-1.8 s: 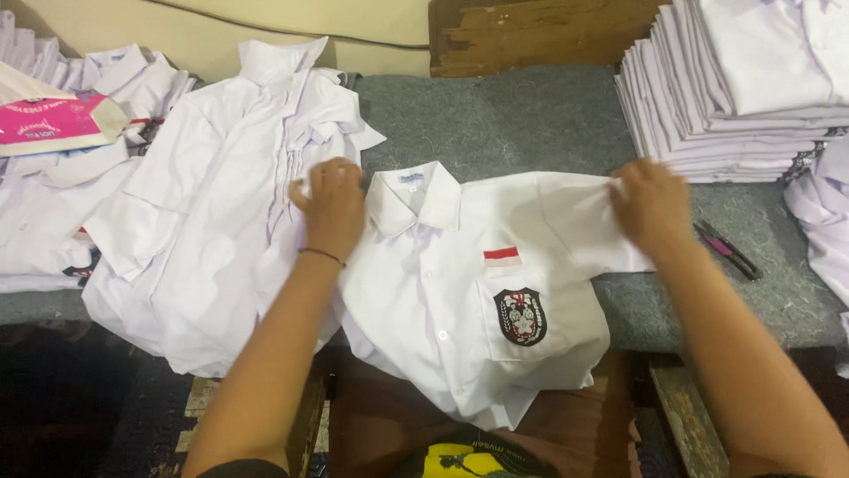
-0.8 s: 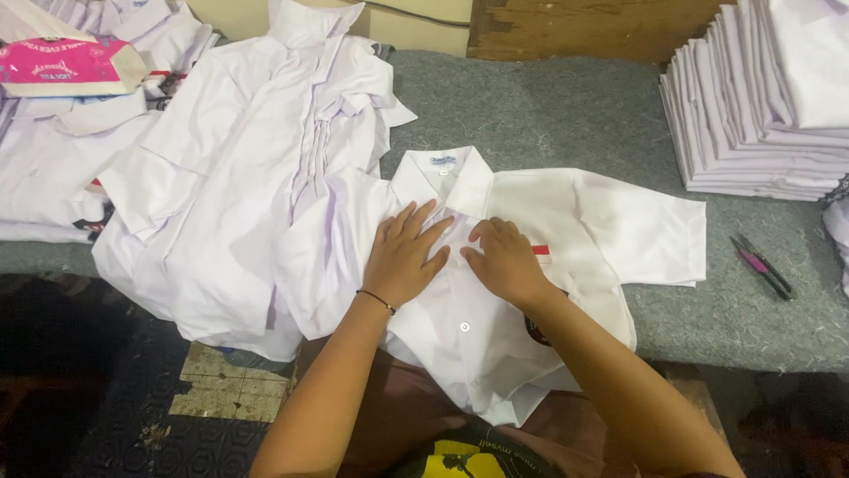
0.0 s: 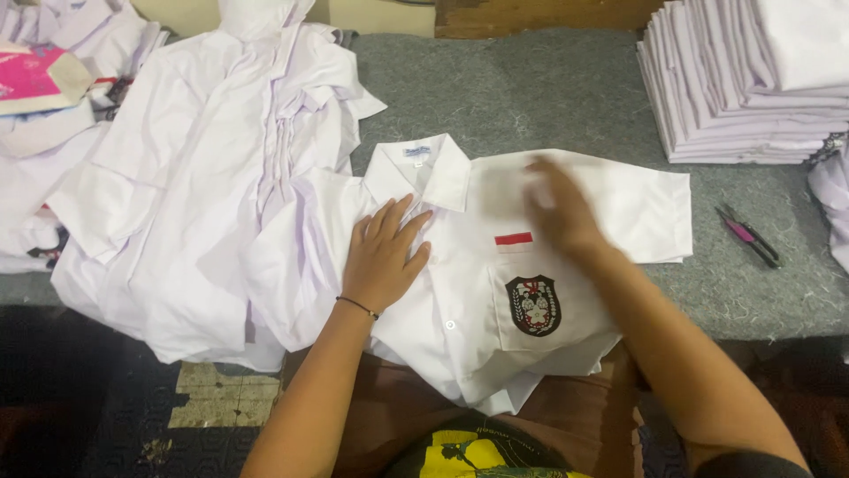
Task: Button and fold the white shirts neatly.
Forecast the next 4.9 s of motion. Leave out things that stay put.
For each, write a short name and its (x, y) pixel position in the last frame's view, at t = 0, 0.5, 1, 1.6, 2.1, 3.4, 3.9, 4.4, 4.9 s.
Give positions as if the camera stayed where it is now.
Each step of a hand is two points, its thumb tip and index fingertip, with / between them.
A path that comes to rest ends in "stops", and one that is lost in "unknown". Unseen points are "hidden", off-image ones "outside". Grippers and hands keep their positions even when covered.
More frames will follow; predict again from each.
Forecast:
right hand: (528, 193)/(529, 168) (578, 183)/(578, 150) (559, 210)/(557, 175) (560, 225)/(561, 193) (621, 220)/(626, 190) (518, 209)/(504, 177) (571, 186)/(572, 154) (631, 191)/(638, 167) (671, 195)/(676, 177)

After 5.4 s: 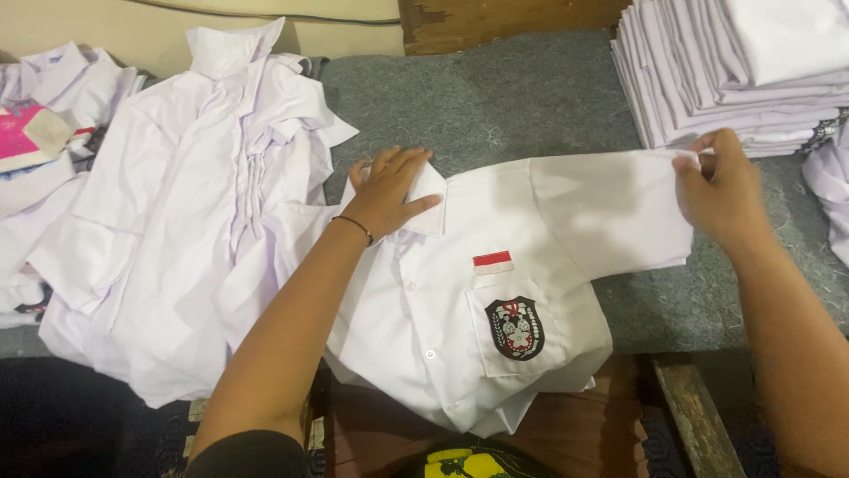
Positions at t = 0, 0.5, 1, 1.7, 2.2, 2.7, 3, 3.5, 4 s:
white shirt with black crest and red flag patch: (458, 303) (469, 268) (452, 278) (446, 280) (419, 278) (421, 396) (425, 275) stops
left hand: (437, 193)/(428, 154) (424, 146)/(413, 145) (436, 156)/(429, 147) (470, 47)/(465, 62) outside/(176, 10) outside/(38, 157) (215, 123)/(211, 91) (240, 108)/(240, 84) (322, 186)/(311, 127)
right hand: (685, 159)/(691, 156) (697, 57)/(703, 55) (583, 271)/(588, 273) (570, 328)/(564, 322) (733, 312)/(723, 306) unknown

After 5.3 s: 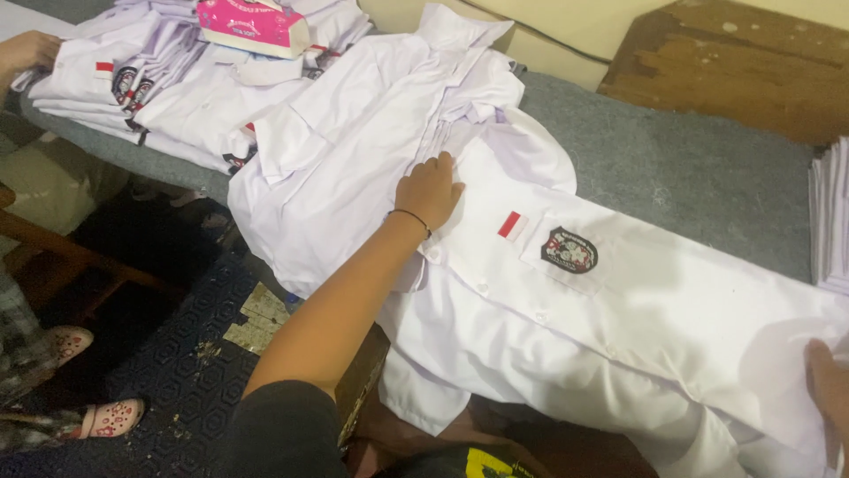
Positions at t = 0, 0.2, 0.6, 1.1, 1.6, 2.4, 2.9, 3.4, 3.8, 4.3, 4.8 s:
left hand: (460, 183)/(446, 169) (458, 176)/(446, 170) (417, 178)/(407, 177) (569, 243)/(569, 205) (568, 238)/(559, 201) unknown

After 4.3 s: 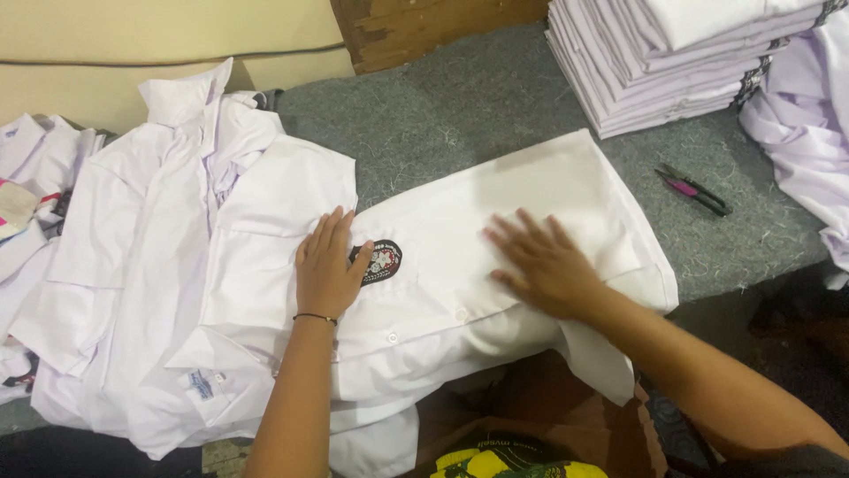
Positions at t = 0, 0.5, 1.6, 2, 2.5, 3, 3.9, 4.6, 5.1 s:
left hand: (370, 242)/(352, 215) (369, 243)/(352, 216) (368, 242)/(351, 211) (366, 243)/(349, 211) (367, 243)/(351, 213) (367, 241)/(351, 211) (366, 244)/(347, 214) (311, 234)/(305, 211) (289, 234)/(288, 214)
right hand: (496, 272)/(491, 225) (595, 217)/(605, 178) (598, 219)/(596, 178) (636, 201)/(628, 164) (649, 197)/(650, 161) (655, 152)/(652, 143) (448, 163)/(435, 178) (373, 191)/(358, 220) (368, 196)/(355, 218)

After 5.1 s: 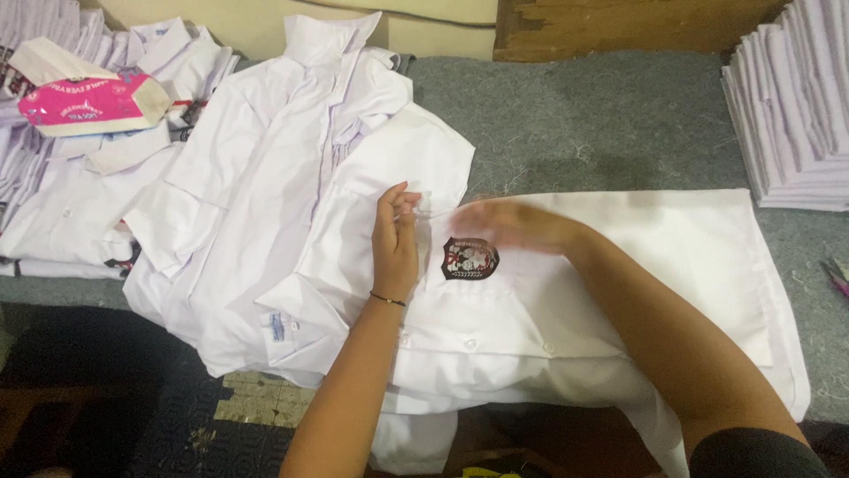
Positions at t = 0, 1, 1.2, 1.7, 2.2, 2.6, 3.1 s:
left hand: (403, 206)/(404, 185) (409, 209)/(406, 188) (411, 208)/(407, 187) (423, 235)/(428, 217) (427, 232)/(425, 232) (422, 221)/(421, 227) (432, 231)/(429, 224)
right hand: (492, 192)/(465, 208) (481, 237)/(475, 236) (480, 236)/(480, 237) (532, 177)/(539, 153) (522, 184)/(523, 167) (523, 186)/(521, 171) (576, 166)/(577, 152)

